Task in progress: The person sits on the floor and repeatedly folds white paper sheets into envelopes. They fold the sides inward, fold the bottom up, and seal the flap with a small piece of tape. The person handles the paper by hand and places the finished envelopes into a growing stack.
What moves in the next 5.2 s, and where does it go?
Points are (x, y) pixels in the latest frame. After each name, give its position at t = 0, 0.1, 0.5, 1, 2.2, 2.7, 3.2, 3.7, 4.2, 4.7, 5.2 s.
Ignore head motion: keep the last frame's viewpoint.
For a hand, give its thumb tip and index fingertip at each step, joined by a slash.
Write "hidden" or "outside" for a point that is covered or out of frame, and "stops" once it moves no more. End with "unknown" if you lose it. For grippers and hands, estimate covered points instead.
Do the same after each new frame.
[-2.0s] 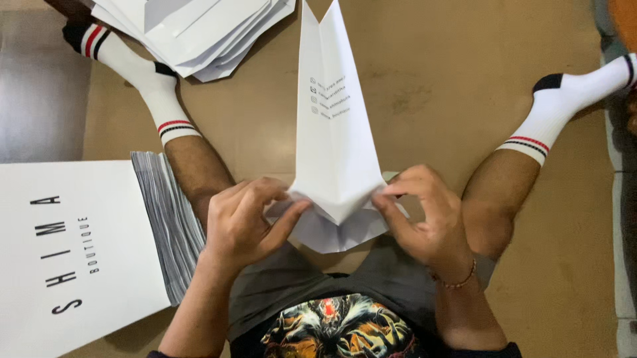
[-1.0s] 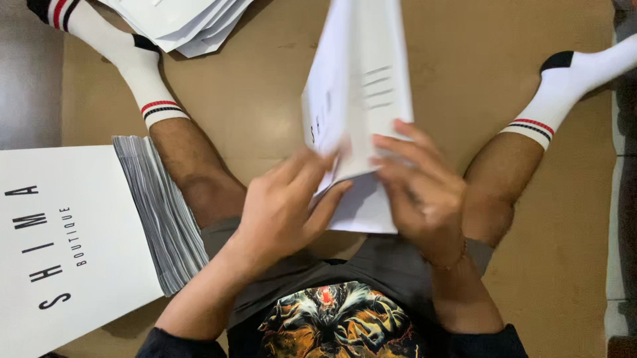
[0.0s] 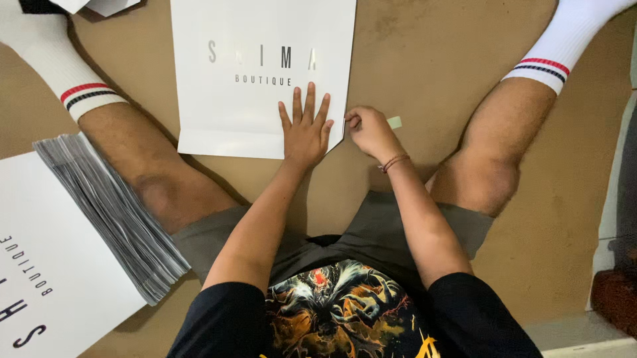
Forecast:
white SHIMA Boutique paper bag: (264, 70) (264, 69) (261, 67) (263, 66) (257, 68) (265, 75) (262, 78) (259, 79) (255, 79) (257, 84) (255, 78)
small pale green creasing tool: (393, 122) (393, 122) (393, 122) hidden (333, 166) hidden hidden hidden (342, 165) (329, 138) (379, 108)
left hand: (331, 120)/(329, 94) (333, 119)/(330, 95) (331, 118)/(326, 94) (331, 118)/(328, 95) (219, 149)/(216, 110) (313, 157)/(314, 124) (319, 161)/(291, 104) (320, 143)/(289, 99) (316, 141)/(286, 99) (323, 139)/(288, 97) (306, 137)/(289, 111)
right hand: (349, 133)/(348, 120) (355, 127)/(350, 124) (346, 129)/(347, 123) (363, 112)/(359, 112) (340, 160)/(334, 159) (336, 144)/(350, 102) (327, 146)/(332, 134) (325, 143)/(332, 137) (343, 163)/(341, 147) (342, 143)/(341, 145) (340, 146)/(332, 121)

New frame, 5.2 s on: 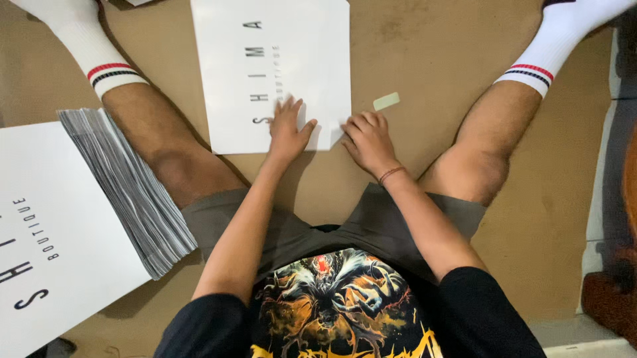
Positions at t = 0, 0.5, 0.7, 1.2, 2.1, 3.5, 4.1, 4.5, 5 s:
white SHIMA Boutique paper bag: (274, 70) (288, 52) (317, 54) (318, 43) (317, 47) (289, 76) (275, 74) (273, 71) (277, 69)
small pale green creasing tool: (386, 101) (386, 101) (386, 101) (386, 101) (386, 101) (386, 101) (386, 101) (386, 101) (361, 86)
left hand: (317, 129)/(302, 105) (351, 160)/(327, 115) (346, 154)/(330, 109) (340, 166)/(332, 110) (296, 147)/(248, 145) (268, 107)/(229, 97) (341, 116)/(337, 94) (340, 119)/(339, 95) (352, 130)/(337, 93)
right hand: (349, 139)/(342, 115) (378, 113)/(380, 98) (364, 171)/(348, 106) (349, 155)/(366, 105) (371, 120)/(363, 103) (356, 121)/(364, 121) (355, 137)/(355, 121) (350, 133)/(356, 123) (362, 94)/(359, 92)

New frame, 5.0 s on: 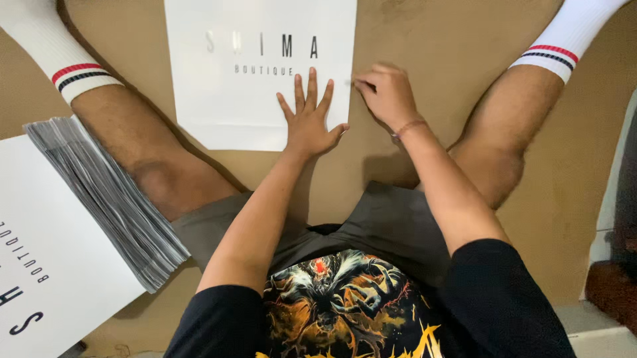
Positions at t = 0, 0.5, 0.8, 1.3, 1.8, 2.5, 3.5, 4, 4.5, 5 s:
white SHIMA Boutique paper bag: (261, 60) (265, 59) (259, 50) (303, 51) (321, 52) (280, 63) (313, 82) (309, 82) (302, 68) (302, 69)
small pale green creasing tool: (354, 82) (316, 148) (327, 160) (345, 166) (345, 166) (333, 154) (305, 151) (345, 131) (386, 111) (430, 90)
left hand: (347, 125)/(330, 83) (337, 97)/(335, 69) (232, 83)/(225, 74) (230, 115)/(229, 87) (291, 78)/(258, 46) (271, 75)/(247, 70) (289, 101)/(281, 111) (306, 126)/(277, 88) (227, 105)/(233, 103) (264, 153)/(245, 118)
right hand: (357, 84)/(354, 82) (336, 159)/(320, 148) (335, 151)/(325, 150) (389, 101)/(376, 75) (366, 73)/(399, 50) (339, 151)/(340, 137) (321, 152)/(314, 152) (395, 100)/(396, 107) (391, 72)/(385, 62) (370, 147)/(385, 120)

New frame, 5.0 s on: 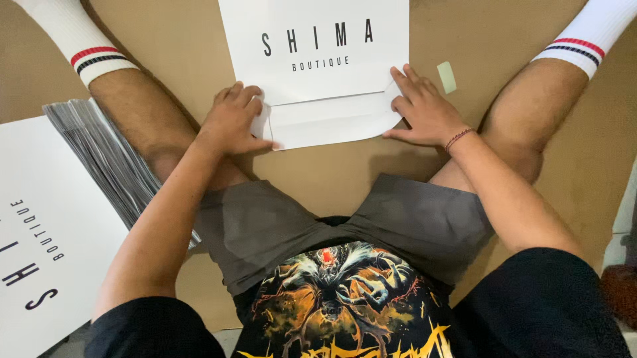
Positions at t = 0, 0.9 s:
white SHIMA Boutique paper bag: (318, 58) (326, 40)
left hand: (278, 142)/(260, 107) (281, 103)/(275, 74)
right hand: (385, 138)/(401, 111) (306, 104)/(309, 75)

